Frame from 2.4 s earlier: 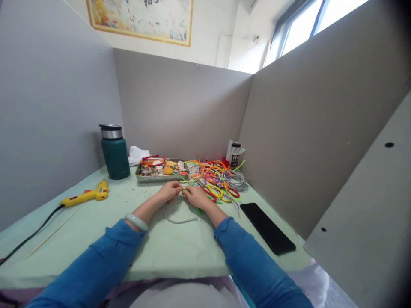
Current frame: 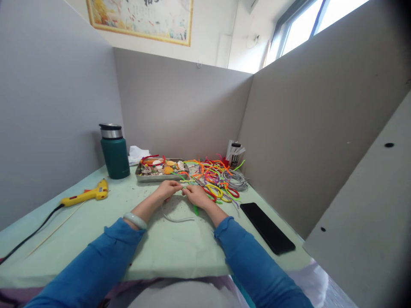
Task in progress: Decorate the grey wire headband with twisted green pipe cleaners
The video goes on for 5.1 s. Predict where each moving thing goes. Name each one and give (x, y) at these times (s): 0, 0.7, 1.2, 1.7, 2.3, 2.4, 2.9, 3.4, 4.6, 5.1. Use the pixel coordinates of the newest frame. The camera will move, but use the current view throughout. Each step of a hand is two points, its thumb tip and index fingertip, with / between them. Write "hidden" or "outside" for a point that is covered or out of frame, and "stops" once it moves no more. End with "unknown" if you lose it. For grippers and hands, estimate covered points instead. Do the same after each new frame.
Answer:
green pipe cleaner: hidden (194, 184) (193, 187) (192, 188) (196, 188) (195, 186) (192, 178) (189, 178) (180, 182) (179, 181)
left hand: (185, 186)/(182, 190) (186, 191)/(181, 193) (186, 191)/(181, 193) (187, 191)/(182, 194) (187, 192)/(182, 195) (187, 192)/(183, 194) (188, 192)/(183, 195) (188, 192)/(183, 195) (180, 177)/(179, 179) (171, 169)/(166, 172)
right hand: (184, 190)/(183, 196) (197, 183)/(198, 185) (199, 187)/(199, 187) (197, 188)/(197, 190) (209, 171)/(211, 168) (201, 177)/(199, 177) (195, 180)/(195, 183) (189, 180)/(191, 181) (188, 190)/(187, 191) (192, 189)/(190, 190)

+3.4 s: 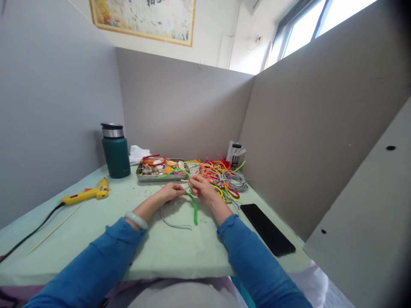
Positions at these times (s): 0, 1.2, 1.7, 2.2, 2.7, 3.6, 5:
green pipe cleaner: (189, 178) (181, 182) (180, 181) (180, 180) (179, 181) (179, 179) (186, 172)
left hand: (188, 192)/(184, 195) (181, 177)/(180, 179) (172, 170)/(167, 172) (164, 166)/(160, 168) (163, 165)/(159, 168) (157, 165)/(158, 167) (185, 194)/(184, 197)
right hand: (190, 181)/(192, 181) (189, 190)/(188, 191) (192, 189)/(191, 191) (198, 188)/(196, 189) (199, 189)/(198, 190) (202, 188)/(200, 188) (187, 188)/(189, 187)

